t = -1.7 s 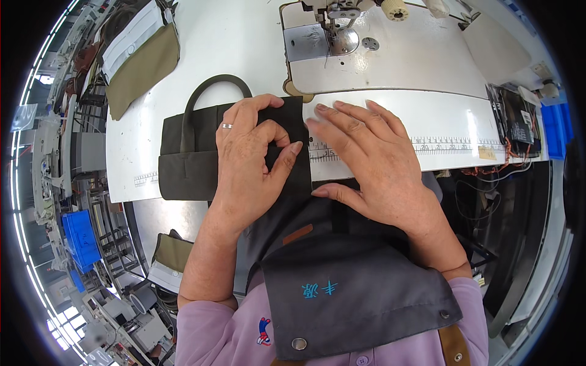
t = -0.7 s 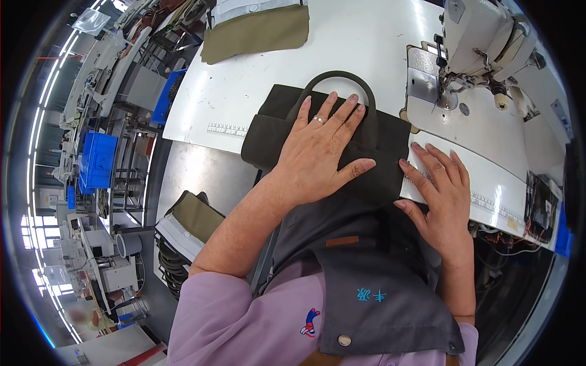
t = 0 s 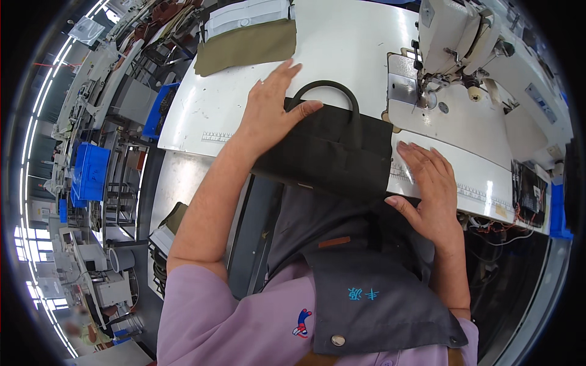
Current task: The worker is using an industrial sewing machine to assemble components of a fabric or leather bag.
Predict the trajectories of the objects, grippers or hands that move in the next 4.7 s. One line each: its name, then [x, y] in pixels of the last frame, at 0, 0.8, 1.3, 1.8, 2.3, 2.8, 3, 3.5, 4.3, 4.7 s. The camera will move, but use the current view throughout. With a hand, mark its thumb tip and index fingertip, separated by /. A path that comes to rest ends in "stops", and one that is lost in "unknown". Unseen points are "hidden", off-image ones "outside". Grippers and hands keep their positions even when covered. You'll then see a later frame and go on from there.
dark olive bag panel with loop handle: [320, 146] [296, 152] [298, 228] [341, 188] [290, 200] [196, 237] [192, 234] [196, 233] [193, 234] [215, 236]
left hand: [320, 108]/[303, 73] [245, 138]/[248, 123] [239, 209]/[224, 232] [279, 174]/[272, 163] [231, 196]/[231, 183] [160, 238]/[163, 237] [156, 238]/[157, 238] [160, 241]/[159, 241] [156, 231]/[152, 227] [211, 71]/[200, 76]
right hand: [387, 199]/[401, 151] [399, 194]/[405, 161] [404, 232]/[374, 187] [368, 230]/[368, 218] [381, 189]/[376, 166] [410, 176]/[402, 159] [408, 182]/[398, 167] [404, 189]/[395, 179] [418, 198]/[412, 186] [428, 189]/[421, 181]

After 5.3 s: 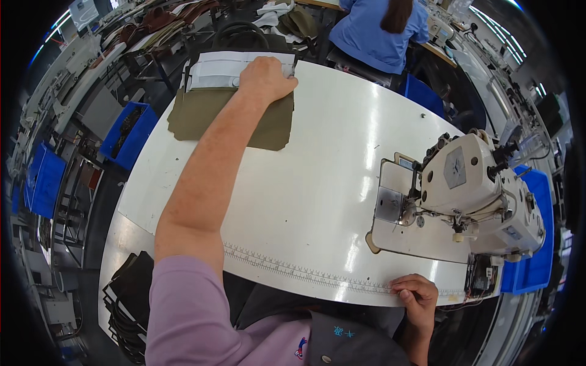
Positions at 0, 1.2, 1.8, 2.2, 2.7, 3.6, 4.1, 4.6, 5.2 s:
dark olive bag panel with handle and white lining: [233, 99] [254, 171] [324, 264] [334, 264] [328, 262] [338, 266] [325, 277] [318, 299] [333, 327]
left hand: [290, 82]/[273, 77] [198, 110]/[219, 110] [253, 235]/[243, 196] [331, 264]/[337, 245] [362, 265]/[358, 254] [359, 243]/[375, 204] [344, 262]/[342, 215] [339, 276]/[333, 245] [324, 330]/[327, 330]
right hand: [400, 290]/[394, 287] [356, 173]/[329, 171] [386, 263]/[398, 236] [392, 270]/[401, 251] [381, 270]/[384, 246] [384, 271]/[398, 244] [383, 269]/[396, 244] [377, 280]/[385, 256] [357, 334]/[365, 326]

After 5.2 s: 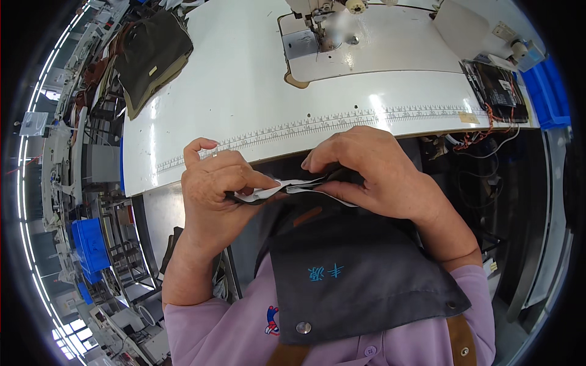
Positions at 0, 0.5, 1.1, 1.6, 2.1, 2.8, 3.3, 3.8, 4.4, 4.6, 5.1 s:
dark olive bag panel with handle and white lining: [288, 188] [286, 195] [286, 190] [296, 196] [291, 200] [294, 202] [294, 200] [294, 200] [243, 212] [227, 220] [218, 238]
left hand: [278, 195]/[270, 190] [266, 200]/[264, 195] [271, 198]/[258, 190] [274, 225]/[265, 184] [272, 192]/[265, 192] [271, 194]/[265, 197] [273, 192]/[268, 196] [275, 189]/[271, 190] [219, 208]/[211, 191] [205, 212]/[199, 203] [190, 230]/[185, 227]
right hand: [323, 189]/[319, 170] [319, 196]/[319, 185] [309, 191]/[313, 178] [292, 195]/[299, 185] [291, 193]/[294, 181] [295, 191]/[300, 185] [297, 187]/[304, 178] [296, 186]/[293, 176] [238, 201]/[235, 193] [219, 208]/[218, 199] [214, 224]/[214, 213]

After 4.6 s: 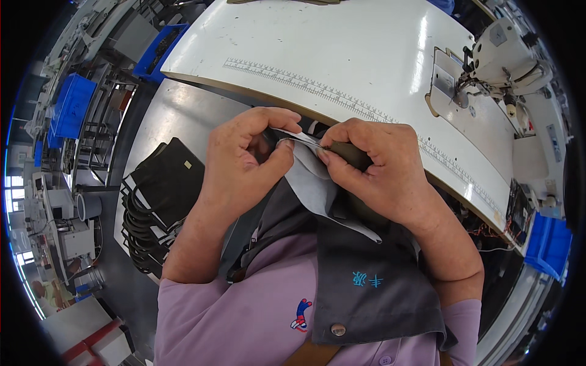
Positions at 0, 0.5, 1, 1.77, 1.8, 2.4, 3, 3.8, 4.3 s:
dark olive bag panel with handle and white lining: [316, 172] [309, 187] [325, 186] [363, 134] [358, 129] [386, 120] [396, 110] [385, 109] [386, 107]
left hand: [289, 147]/[290, 132] [271, 156]/[265, 147] [286, 155]/[285, 146] [398, 81]/[400, 73] [403, 81]/[403, 75] [424, 107]/[428, 100] [438, 167]/[452, 92] [413, 127]/[424, 118] [414, 125]/[424, 115]
right hand: [326, 156]/[332, 147] [320, 170]/[325, 158] [334, 171]/[340, 162] [401, 116]/[413, 113] [406, 114]/[417, 110] [432, 150]/[430, 133] stops

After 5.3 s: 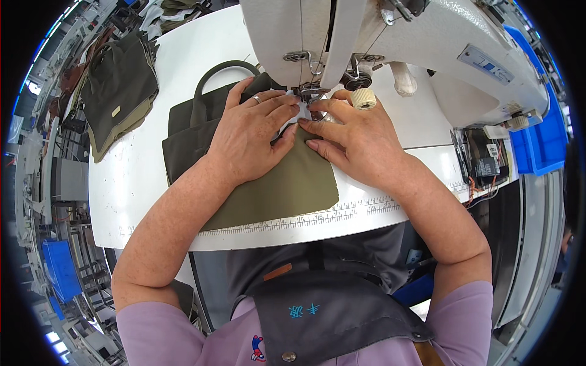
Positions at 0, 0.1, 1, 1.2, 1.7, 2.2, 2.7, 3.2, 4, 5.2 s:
dark olive bag panel with handle and white lining: [249, 154] [250, 152] [248, 148] [248, 148] [247, 143] [244, 140] [245, 138] [241, 119] [239, 99] [252, 82]
left hand: [287, 127]/[294, 110] [289, 125]/[295, 109] [286, 122]/[294, 107] [287, 122]/[294, 107] [289, 118]/[291, 102] [308, 156]/[299, 127] [308, 159]/[300, 122] [297, 143]/[295, 107] [275, 134]/[294, 99] [290, 119]/[299, 109]
right hand: [314, 143]/[308, 126] [315, 142]/[309, 124] [313, 142]/[309, 124] [313, 140]/[309, 122] [313, 139]/[310, 120] [319, 137]/[315, 124] [317, 135]/[325, 130] [316, 129]/[322, 116] [320, 132]/[318, 116] [321, 128]/[321, 114]

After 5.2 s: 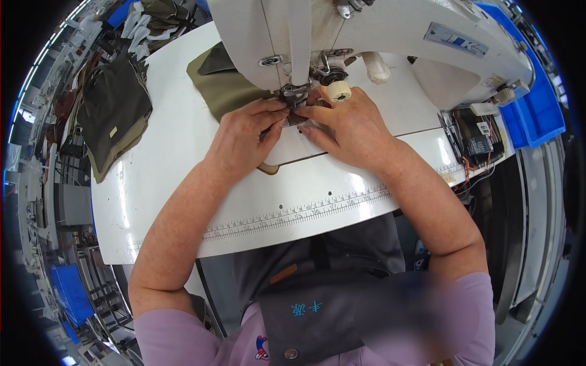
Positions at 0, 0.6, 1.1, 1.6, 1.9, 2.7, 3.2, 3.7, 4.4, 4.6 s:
dark olive bag panel with handle and white lining: [238, 91] [231, 92] [250, 111] [202, 93] [179, 85] [225, 213] [225, 221] [245, 205] [294, 279] [294, 273]
left hand: [278, 123]/[285, 113] [275, 125]/[284, 113] [260, 111]/[258, 91] [244, 84]/[245, 64] [179, 75]/[179, 75] [254, 268]/[236, 259] [252, 243]/[237, 242] [207, 157]/[201, 143] [285, 252]/[280, 250] [273, 248]/[272, 243]
right hand: [308, 128]/[307, 114] [334, 60]/[321, 84] [311, 75]/[306, 105] [287, 109]/[300, 120] [292, 109]/[302, 119] [272, 226]/[278, 191] [285, 245]/[314, 240] [296, 267]/[316, 260] [359, 239]/[345, 230] [298, 256]/[306, 241]

